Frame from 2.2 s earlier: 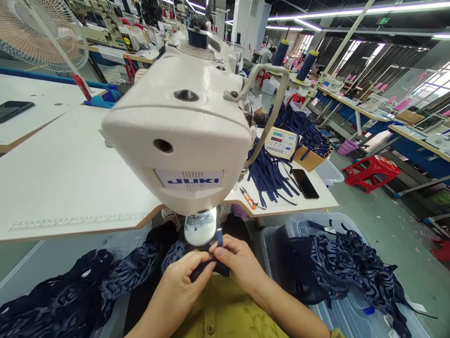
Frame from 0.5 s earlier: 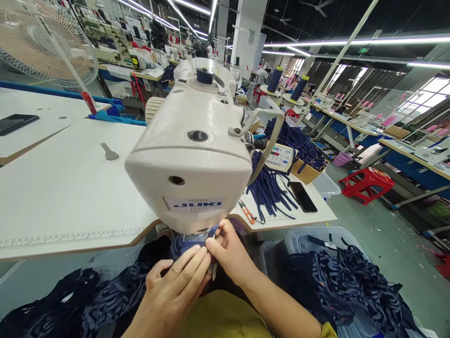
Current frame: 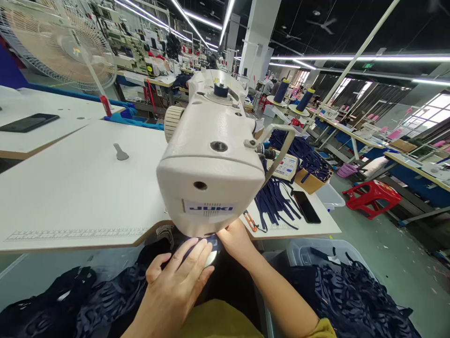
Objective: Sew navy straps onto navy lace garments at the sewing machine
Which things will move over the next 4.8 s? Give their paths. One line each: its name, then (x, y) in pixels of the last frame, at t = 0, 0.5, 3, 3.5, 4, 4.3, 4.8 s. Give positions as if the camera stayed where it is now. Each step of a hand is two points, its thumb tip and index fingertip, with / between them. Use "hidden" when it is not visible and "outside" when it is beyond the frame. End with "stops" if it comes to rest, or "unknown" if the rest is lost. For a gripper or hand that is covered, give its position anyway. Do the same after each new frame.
navy lace garment: hidden hidden (340, 281) (244, 281) (212, 284) (219, 280) (218, 278)
right hand: (216, 225)/(212, 227) (214, 222)/(208, 224) (359, 264)/(347, 261) (234, 286)/(242, 265) (217, 275)/(216, 272) (217, 249)/(223, 255) (219, 239)/(212, 232)

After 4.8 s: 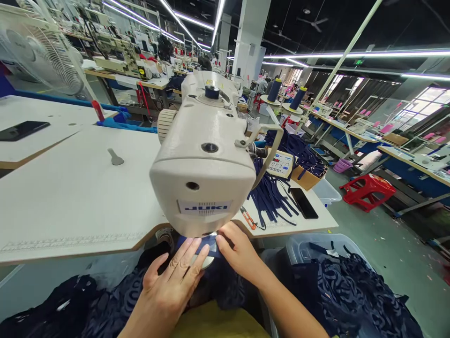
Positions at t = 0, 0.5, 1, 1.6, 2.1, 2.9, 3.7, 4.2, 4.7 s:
navy lace garment: (218, 277) (218, 275) (218, 274) (219, 271) (220, 267) (218, 288) (217, 279) (218, 276) (218, 273)
left hand: (199, 266)/(210, 247) (199, 266)/(206, 245) (199, 267)/(205, 245) (199, 266)/(201, 244) (203, 264)/(207, 245) (196, 280)/(212, 258) (180, 274)/(204, 252) unknown
right hand: (218, 239)/(210, 233) (215, 234)/(206, 232) (216, 234)/(207, 235) (217, 236)/(215, 230) (230, 245)/(229, 246) (213, 240)/(214, 240) (218, 230)/(217, 231) (259, 204)/(256, 206) (248, 188)/(250, 186)

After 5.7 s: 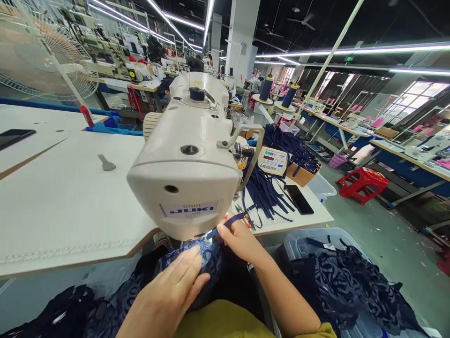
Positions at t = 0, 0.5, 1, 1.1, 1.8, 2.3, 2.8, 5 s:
navy strap: (233, 219) (230, 223) (226, 222) (226, 221) hidden hidden hidden (236, 206)
left hand: (198, 280)/(203, 257) (195, 276)/(207, 259) (194, 280)/(212, 261) (195, 279)/(211, 260) (204, 270)/(210, 251) (207, 265)/(209, 247) (207, 265)/(205, 247) unknown
right hand: (219, 226)/(215, 224) (212, 240)/(209, 232) (211, 240)/(207, 232) (210, 241)/(207, 234) (205, 223)/(201, 223) (205, 223)/(200, 225) (203, 223)/(196, 223) (200, 218)/(199, 218)

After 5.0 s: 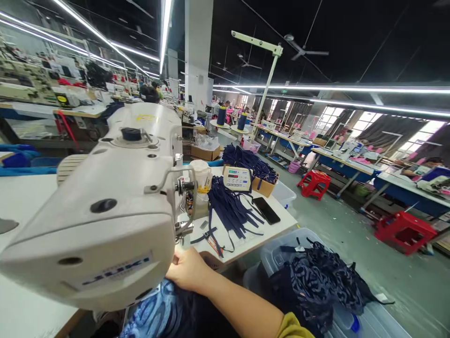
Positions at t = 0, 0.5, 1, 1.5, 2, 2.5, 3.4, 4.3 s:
navy strap: (200, 238) (198, 244) (191, 297) outside outside outside (199, 337) (175, 319)
right hand: (156, 266)/(154, 268) (232, 205)/(230, 210) (194, 296)/(193, 291) outside outside outside outside outside

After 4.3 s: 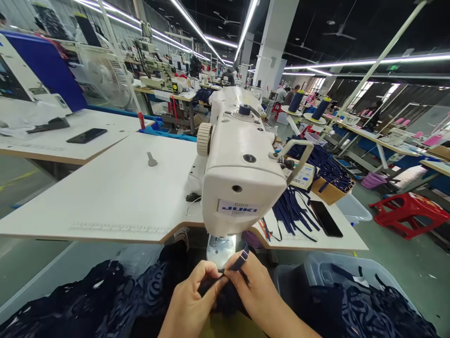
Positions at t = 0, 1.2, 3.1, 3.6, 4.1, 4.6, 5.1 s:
navy lace garment: (224, 295) (233, 268) (228, 264) (258, 289) (237, 292) (237, 291) (229, 318)
left hand: (227, 278)/(219, 286) (224, 267)/(230, 247) (227, 265)/(230, 247) (216, 299)/(222, 301) (225, 283)/(227, 289) (226, 293)/(234, 279) (232, 313)/(230, 292)
right hand: (231, 270)/(227, 274) (235, 228)/(232, 230) unknown

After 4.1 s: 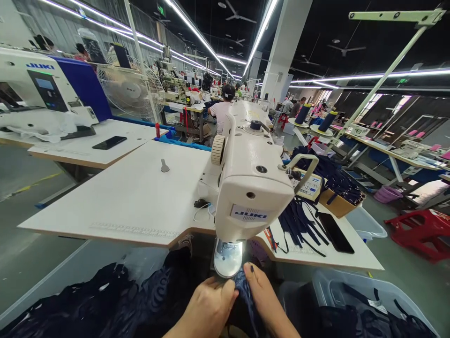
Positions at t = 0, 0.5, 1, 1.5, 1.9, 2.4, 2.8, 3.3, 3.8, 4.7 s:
navy lace garment: (243, 300) (242, 300) (235, 324) (235, 284) (239, 278) (239, 277) (239, 278) (237, 277) (241, 276) (244, 279)
left hand: (231, 289)/(232, 296) (231, 301)/(239, 288) (238, 320)/(236, 299) (219, 276)/(239, 263) (225, 268)/(238, 254) (224, 265)/(235, 252) (223, 264)/(236, 250) (218, 262)/(231, 250) (230, 266)/(237, 249) (229, 275)/(240, 256)
right hand: (246, 263)/(241, 280) (244, 263)/(238, 277) (237, 306)/(226, 312) (240, 253)/(242, 249) (244, 237)/(244, 237) (244, 234)/(243, 237) (244, 235)/(242, 237) (243, 235)/(239, 235) (244, 234)/(244, 237) (244, 237)/(242, 234)

